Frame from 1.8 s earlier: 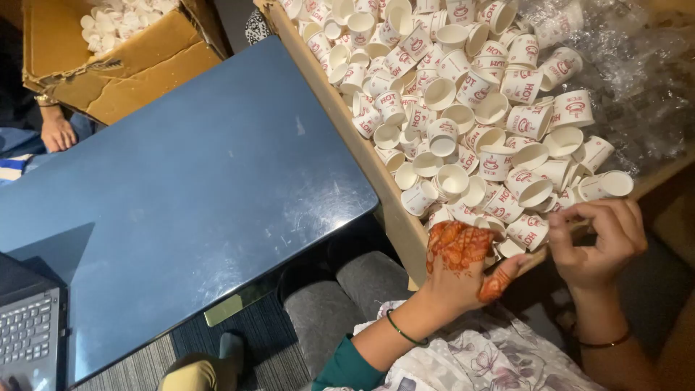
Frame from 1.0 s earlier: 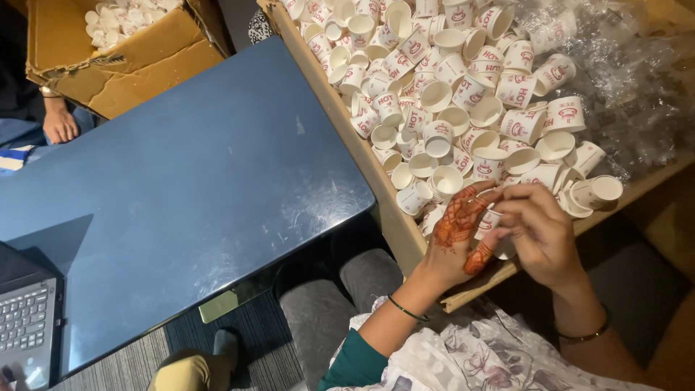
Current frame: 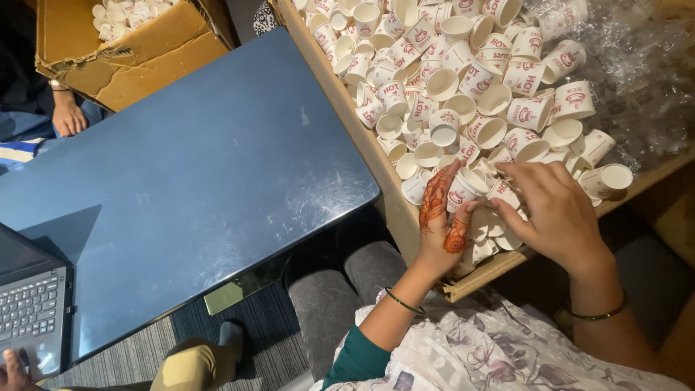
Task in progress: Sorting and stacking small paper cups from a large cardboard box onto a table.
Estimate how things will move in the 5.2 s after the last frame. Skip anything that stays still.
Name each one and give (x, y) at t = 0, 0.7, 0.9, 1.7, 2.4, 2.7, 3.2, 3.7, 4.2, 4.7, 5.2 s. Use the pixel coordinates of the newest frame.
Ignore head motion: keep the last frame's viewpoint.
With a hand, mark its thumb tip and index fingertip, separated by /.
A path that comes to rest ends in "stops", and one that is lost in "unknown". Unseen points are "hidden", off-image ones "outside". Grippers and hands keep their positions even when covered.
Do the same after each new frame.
stack of nested paper cups: (465, 190) (463, 193) (467, 196) (470, 201) (467, 208) (464, 207) (462, 206) (462, 205) (456, 202) (476, 206) (470, 205)
white paper cup with red print: hidden (487, 178) (475, 192) hidden hidden hidden hidden hidden hidden hidden hidden
white paper cup with red print: hidden hidden hidden hidden (529, 146) (526, 143) (478, 194) hidden hidden hidden hidden
white paper cup with red print: (528, 113) (528, 113) (528, 113) (528, 113) (528, 113) (528, 113) (528, 113) (531, 112) (480, 184) hidden hidden
white paper cup with red print: (573, 100) (573, 100) (573, 100) (573, 100) (573, 100) (573, 100) (573, 100) (573, 100) (573, 100) (555, 121) (539, 140)
left hand: (472, 201)/(456, 165) (461, 205)/(458, 170) (467, 207)/(465, 173) (459, 207)/(470, 181) (486, 220)/(471, 183) (483, 217)/(470, 184) (478, 215)/(466, 182) (478, 214)/(465, 181) (472, 208)/(456, 175) (487, 216)/(475, 175) (476, 211)/(464, 169)
right hand: (499, 201)/(502, 164) (492, 191)/(492, 183) (490, 199)/(481, 197) (514, 179)/(521, 169) (529, 163)/(530, 163) (515, 155)/(536, 137) (487, 205)/(480, 173) (532, 143)/(529, 129) (504, 196)/(507, 185) (548, 134)/(555, 107) (558, 157)/(538, 142)

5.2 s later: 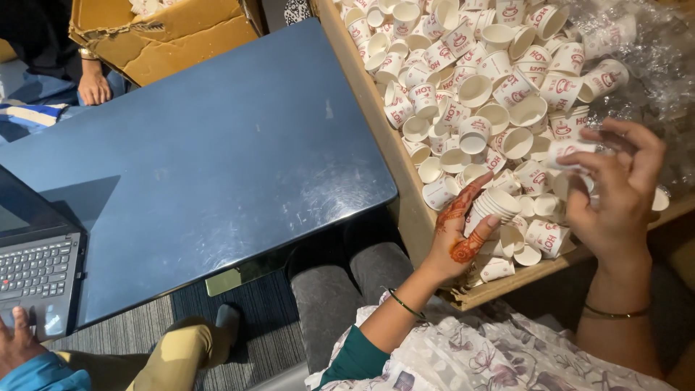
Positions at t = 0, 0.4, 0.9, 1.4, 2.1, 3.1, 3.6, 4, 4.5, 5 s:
stack of nested paper cups: (491, 212) (497, 215) (491, 208) (485, 206) (480, 203) (473, 205) (485, 201) (485, 200) (495, 204) (489, 201)
white paper cup with red print: (570, 154) (515, 208) (503, 199) (495, 195) hidden hidden hidden hidden hidden hidden
white paper cup with red print: hidden hidden hidden (524, 139) (490, 191) hidden hidden hidden hidden hidden
white paper cup with red print: hidden hidden hidden hidden hidden (494, 172) (499, 188) hidden hidden hidden
white paper cup with red print: hidden hidden hidden hidden hidden hidden hidden (512, 127) (515, 189) hidden
left hand: (497, 219)/(489, 176) (499, 223)/(502, 181) (486, 216)/(492, 183) (482, 213)/(487, 181) (472, 211)/(474, 177) (472, 210)/(469, 176) (476, 212)/(481, 178) (475, 211)/(480, 178) (484, 217)/(488, 182) (479, 214)/(483, 179)
right hand: (586, 174)/(568, 156) (554, 223)/(537, 204) (534, 165)/(535, 147) (537, 164)/(530, 159) (501, 154)/(498, 132) (503, 193)/(497, 194) (515, 148)/(511, 130) (521, 136)/(527, 122) (530, 178)/(525, 165) (550, 148)/(539, 128)

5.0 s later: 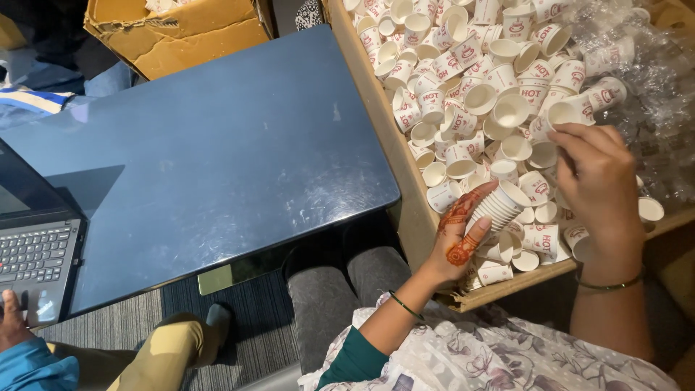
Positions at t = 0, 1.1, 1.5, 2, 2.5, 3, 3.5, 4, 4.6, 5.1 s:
stack of nested paper cups: (498, 207) (494, 206) (494, 205) (491, 206) (496, 204) (490, 200) (482, 199) (485, 196) (460, 214) (476, 194)
white paper cup with red print: hidden hidden (533, 142) (516, 179) hidden hidden hidden hidden hidden hidden
white paper cup with red print: hidden hidden hidden hidden (506, 144) (503, 183) hidden hidden hidden hidden
white paper cup with red print: hidden hidden hidden hidden hidden hidden hidden (536, 143) (468, 196) hidden
left hand: (488, 220)/(493, 186) (485, 217)/(486, 181) (485, 216)/(487, 183) (484, 215)/(487, 179) (484, 217)/(487, 181) (481, 213)/(480, 177) (470, 212)/(470, 176) (474, 209)/(474, 173) (440, 238)/(438, 195) (463, 209)/(467, 173)
right hand: (559, 158)/(549, 139) (509, 162)/(492, 147) (556, 159)/(556, 145) (563, 204)/(542, 191) (515, 165)/(502, 140) (539, 183)/(526, 171) (513, 187)/(502, 154) (543, 143)/(541, 126) (482, 161)/(472, 137) (532, 162)/(551, 116)

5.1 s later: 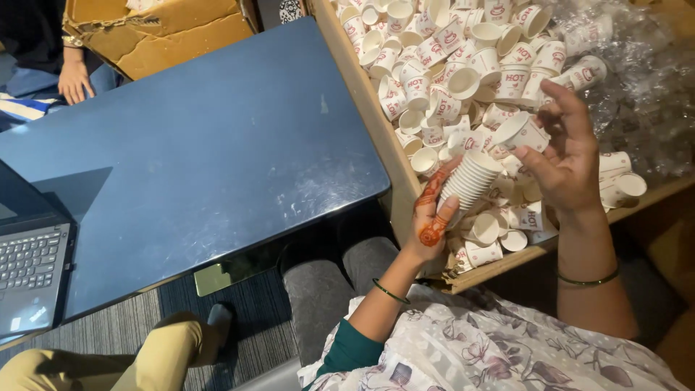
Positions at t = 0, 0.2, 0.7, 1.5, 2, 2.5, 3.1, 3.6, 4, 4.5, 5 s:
stack of nested paper cups: (468, 182) (486, 185) (483, 181) (485, 184) (481, 180) (481, 180) (488, 179) (493, 182) (491, 181) (492, 183) (496, 183)
white paper cup with red print: (521, 134) (531, 146) (500, 159) hidden hidden hidden hidden hidden hidden hidden hidden
white paper cup with red print: hidden hidden hidden hidden hidden (541, 128) (507, 157) hidden hidden hidden hidden
white paper cup with red print: hidden (561, 93) (561, 93) (561, 93) (561, 93) (561, 93) (561, 93) (553, 107) (580, 101) (517, 157) hidden
left hand: (456, 198)/(459, 162) (474, 198)/(480, 163) (469, 196)/(470, 160) (473, 198)/(476, 164) (466, 197)/(467, 162) (468, 197)/(469, 162) (473, 199)/(476, 164) (476, 201)/(479, 167) stops
right hand: (522, 148)/(540, 101) (534, 158)/(544, 138) (527, 180)/(507, 167) (529, 167)/(531, 157) (495, 193)/(488, 169) (532, 144)/(548, 123) (518, 173)/(500, 165) (541, 122)/(573, 102) (576, 112)/(617, 86) (526, 159)/(512, 138) (582, 128)/(585, 123)

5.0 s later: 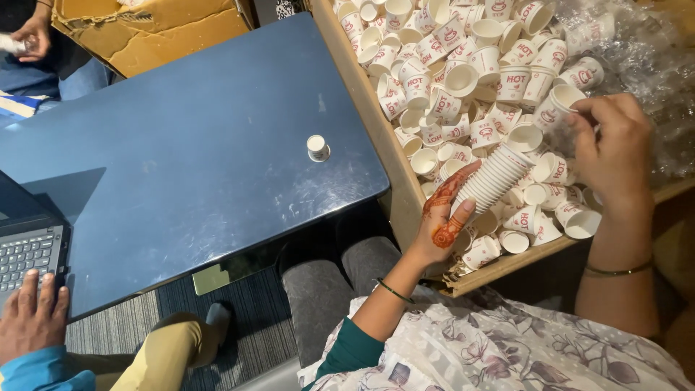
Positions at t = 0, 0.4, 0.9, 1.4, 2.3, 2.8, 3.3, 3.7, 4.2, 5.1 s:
stack of nested paper cups: (491, 180) (489, 177) (494, 176) (510, 183) (502, 179) (500, 189) (422, 178) (339, 165) (311, 155) (318, 156)
white paper cup with red print: (558, 106) (518, 147) hidden hidden hidden hidden hidden hidden hidden hidden
white paper cup with red print: hidden hidden (541, 121) (550, 157) hidden hidden hidden hidden hidden hidden
white paper cup with red print: hidden hidden hidden hidden (593, 101) (516, 153) hidden hidden hidden hidden
left hand: (472, 201)/(475, 165) (471, 199)/(473, 163) (472, 202)/(474, 166) (481, 208)/(486, 174) (479, 201)/(480, 167) (490, 230)/(479, 161) (429, 211)/(390, 132) (239, 162)/(270, 140) (4, 272)/(6, 254) (340, 182)/(357, 166)
right hand: (576, 124)/(579, 120) (539, 156)/(533, 151) (551, 135)/(548, 123) (552, 142)/(553, 133) (608, 111)/(608, 106) (545, 151)/(535, 153) (561, 107)/(576, 79) (644, 101)/(642, 95) (653, 100)/(662, 101) unknown

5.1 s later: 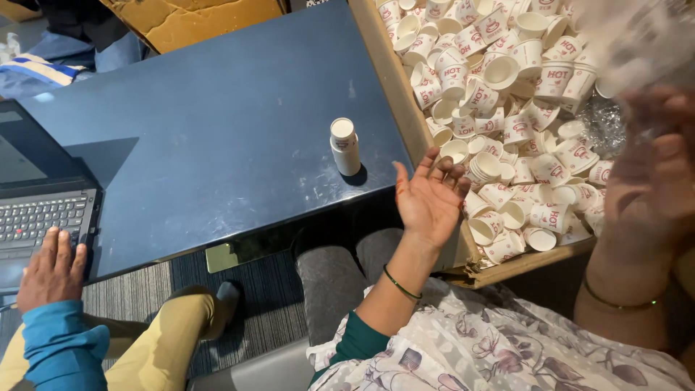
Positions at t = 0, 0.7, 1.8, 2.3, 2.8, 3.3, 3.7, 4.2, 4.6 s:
stack of nested paper cups: (345, 148) (345, 148) (345, 148) (350, 150) (340, 220) (368, 282) (362, 288) (343, 278) (335, 286)
clear plastic sleeve: hidden (336, 230) (375, 113) (361, 141) (355, 221) (392, 262) (390, 262) (369, 244) (362, 253)
left hand: (363, 174)/(383, 159) (337, 183)/(359, 176) (344, 143)/(344, 126) (353, 184)/(350, 165) (357, 207)/(342, 184) (341, 225)/(339, 204) (334, 224)/(334, 203) (330, 217)/(331, 212) (328, 211)/(336, 211)

